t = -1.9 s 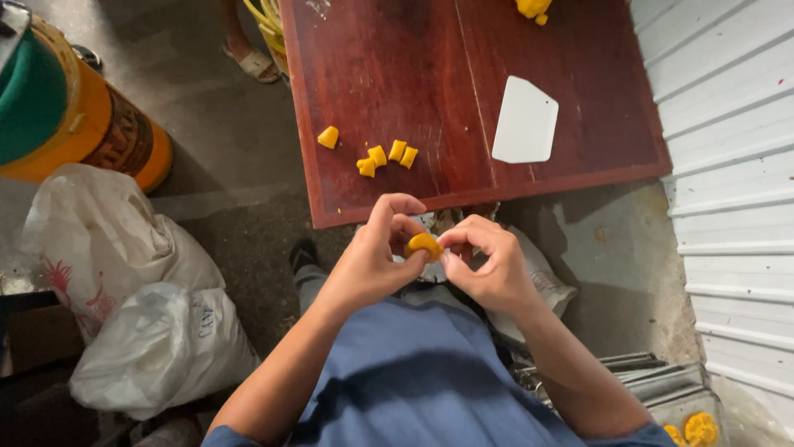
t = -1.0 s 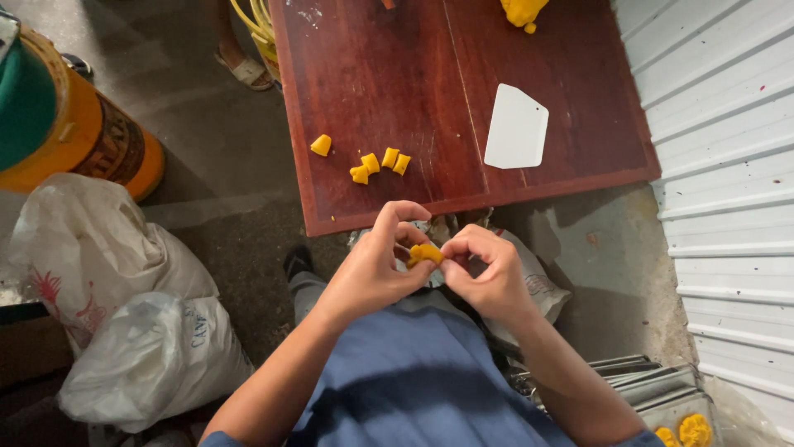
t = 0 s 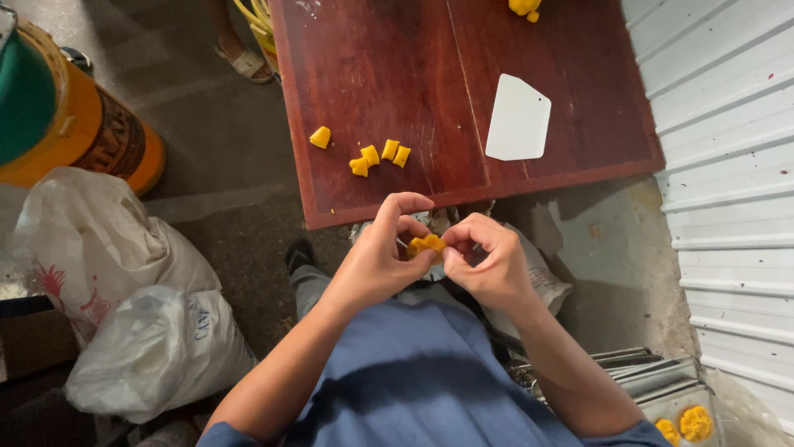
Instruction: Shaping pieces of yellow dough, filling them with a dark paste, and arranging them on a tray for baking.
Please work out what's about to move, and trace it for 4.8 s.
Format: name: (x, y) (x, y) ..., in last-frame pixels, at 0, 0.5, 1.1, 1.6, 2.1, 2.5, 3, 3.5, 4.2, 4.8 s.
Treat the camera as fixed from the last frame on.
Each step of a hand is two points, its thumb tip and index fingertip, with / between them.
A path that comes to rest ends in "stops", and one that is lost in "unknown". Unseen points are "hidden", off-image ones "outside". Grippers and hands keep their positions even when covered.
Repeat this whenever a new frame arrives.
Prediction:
yellow dough piece: (427, 245) (428, 246) (498, 286) outside outside outside hidden hidden hidden hidden
yellow dough piece: (402, 155) (402, 155) (402, 155) (402, 155) (402, 155) (402, 155) (402, 155) (413, 139) hidden hidden
left hand: (429, 256)/(425, 205) (434, 268)/(436, 204) (487, 307)/(536, 254) (527, 305)/(564, 282) (519, 264)/(549, 240) (522, 261)/(553, 237) (487, 268)/(512, 252) (355, 210)/(354, 190) (351, 183)/(370, 145) (396, 186)/(378, 157)
right hand: (444, 251)/(444, 247) (441, 256)/(443, 251) (501, 298)/(505, 277) outside outside outside (616, 298)/(622, 284) (411, 153)/(416, 128) (397, 156)/(410, 115) (371, 171)/(391, 98)

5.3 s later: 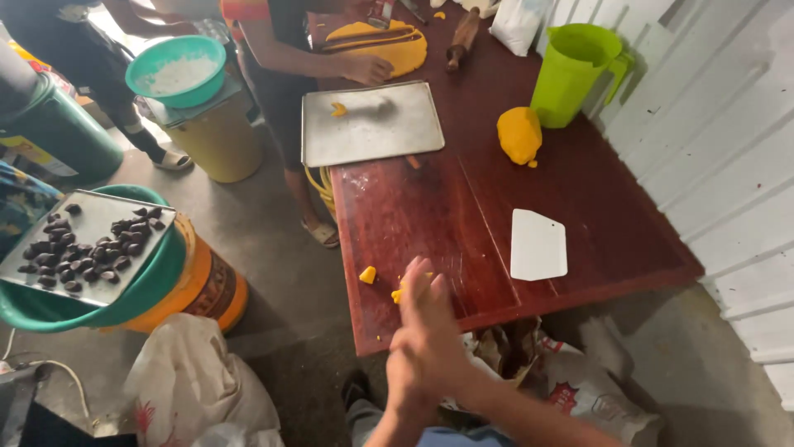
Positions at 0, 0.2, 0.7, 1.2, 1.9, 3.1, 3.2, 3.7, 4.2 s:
yellow dough piece: hidden hidden hidden (410, 340) (435, 325) (434, 329) (435, 331) (437, 336) (437, 341)
left hand: (425, 331)/(409, 313) (437, 357)/(436, 338) (435, 358)/(421, 324) (394, 310)/(420, 287) (450, 332)/(439, 310) (450, 338)/(422, 318) (450, 341)/(424, 319) (452, 347)/(433, 320) (452, 356)/(435, 325)
right hand: (395, 349)/(407, 277) (404, 329)/(410, 264) (404, 333)/(411, 271) (431, 360)/(416, 316) (439, 336)/(446, 315) (462, 342)/(457, 333) (461, 343)/(458, 333) (461, 349)/(458, 338) (464, 352)/(462, 342)

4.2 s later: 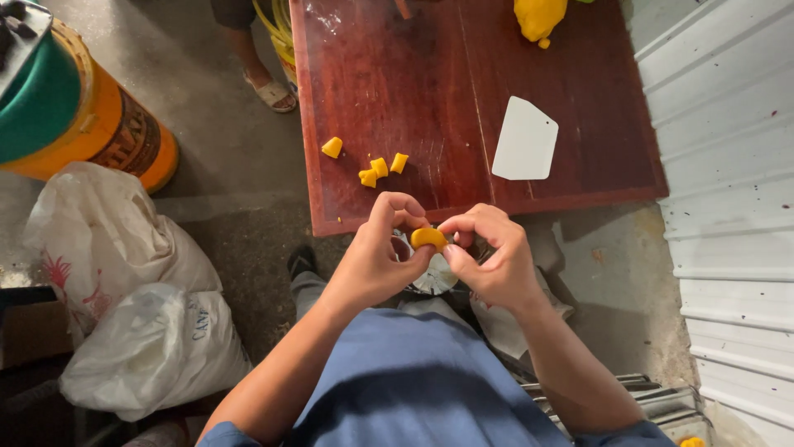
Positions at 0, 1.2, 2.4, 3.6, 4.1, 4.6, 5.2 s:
yellow dough piece: (428, 237) (433, 244) (431, 251) (429, 252) (455, 265) outside outside
left hand: (428, 250)/(415, 216) (433, 258)/(422, 215) (434, 266)/(429, 216) (436, 268)/(431, 212) (454, 286)/(474, 208) (489, 305)/(513, 281) (474, 283)/(494, 260)
right hand: (443, 248)/(442, 237) (450, 252)/(450, 252) (450, 256)/(453, 254) (448, 259)/(450, 260) (470, 276)/(466, 232) outside outside

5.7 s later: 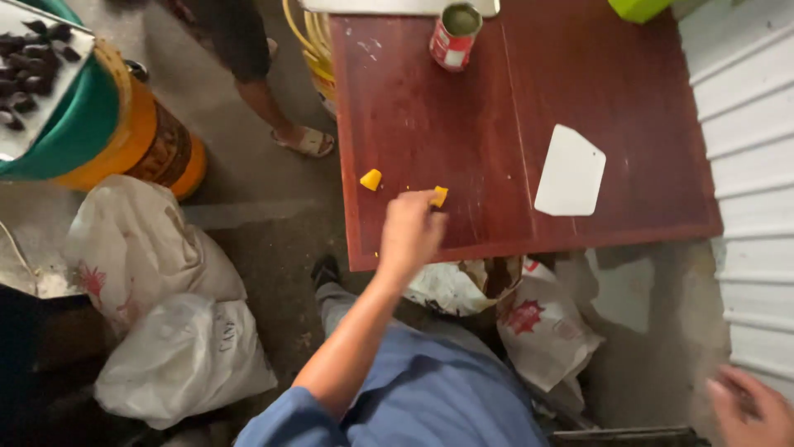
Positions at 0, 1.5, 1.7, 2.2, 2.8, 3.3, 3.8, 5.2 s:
yellow dough piece: (439, 196) hidden hidden hidden hidden hidden hidden (491, 297)
left hand: (445, 225)/(447, 202) (481, 265)/(480, 227) (472, 287)/(468, 240) (499, 340)/(527, 242) (488, 312)/(499, 276) (445, 292)/(448, 279) (477, 277)/(482, 246) (486, 294)/(453, 264)
right hand: (697, 375)/(710, 357) (510, 270)/(507, 224) (463, 326)/(477, 257) (465, 318)/(508, 239) (435, 353)/(461, 268) (466, 340)/(498, 261) (474, 295)/(483, 226) (495, 301)/(495, 287)

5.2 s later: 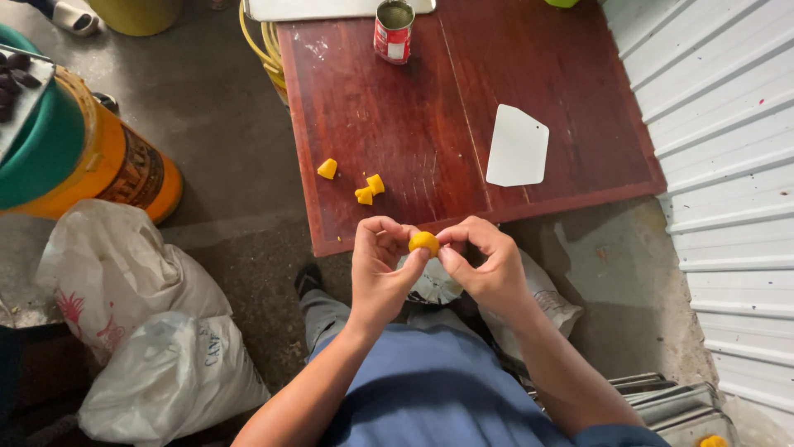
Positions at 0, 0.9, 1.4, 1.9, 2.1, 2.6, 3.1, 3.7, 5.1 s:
yellow dough piece: (423, 243) (411, 242) (403, 245) (408, 251) (410, 248) (414, 255) stops
left hand: (429, 250)/(397, 227) (411, 252)/(391, 219) (409, 253)/(371, 216) (415, 257)/(391, 223) (414, 255)/(396, 223) (415, 264)/(402, 229) (414, 268)/(402, 223) (420, 273)/(412, 222) (420, 275)/(403, 217)
right hand: (436, 254)/(435, 242) (455, 250)/(443, 234) (420, 252)/(420, 240) (423, 257)/(423, 253) (425, 261)/(424, 252) (429, 263)/(425, 252) (431, 268)/(428, 256) (433, 270)/(434, 260) (435, 270)/(433, 261)

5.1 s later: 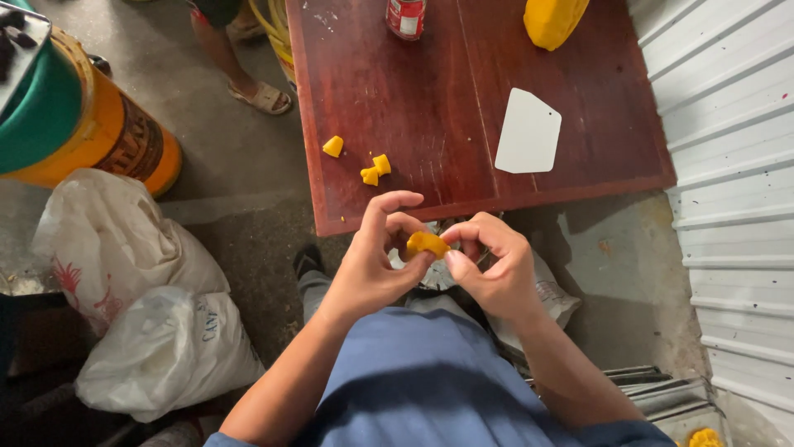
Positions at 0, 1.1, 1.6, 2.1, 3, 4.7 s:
yellow dough piece: (427, 243) (426, 246) (428, 245) (430, 248) (553, 309) hidden
left hand: (430, 258)/(414, 198) (428, 262)/(419, 198) (432, 261)/(420, 200) (430, 265)/(427, 201) (481, 264)/(504, 227) (445, 216)/(455, 196)
right hand: (444, 254)/(443, 245) (444, 254)/(446, 252) (446, 256)/(449, 252) (443, 259)/(447, 252) (557, 323)/(569, 305) (686, 425)/(697, 410)

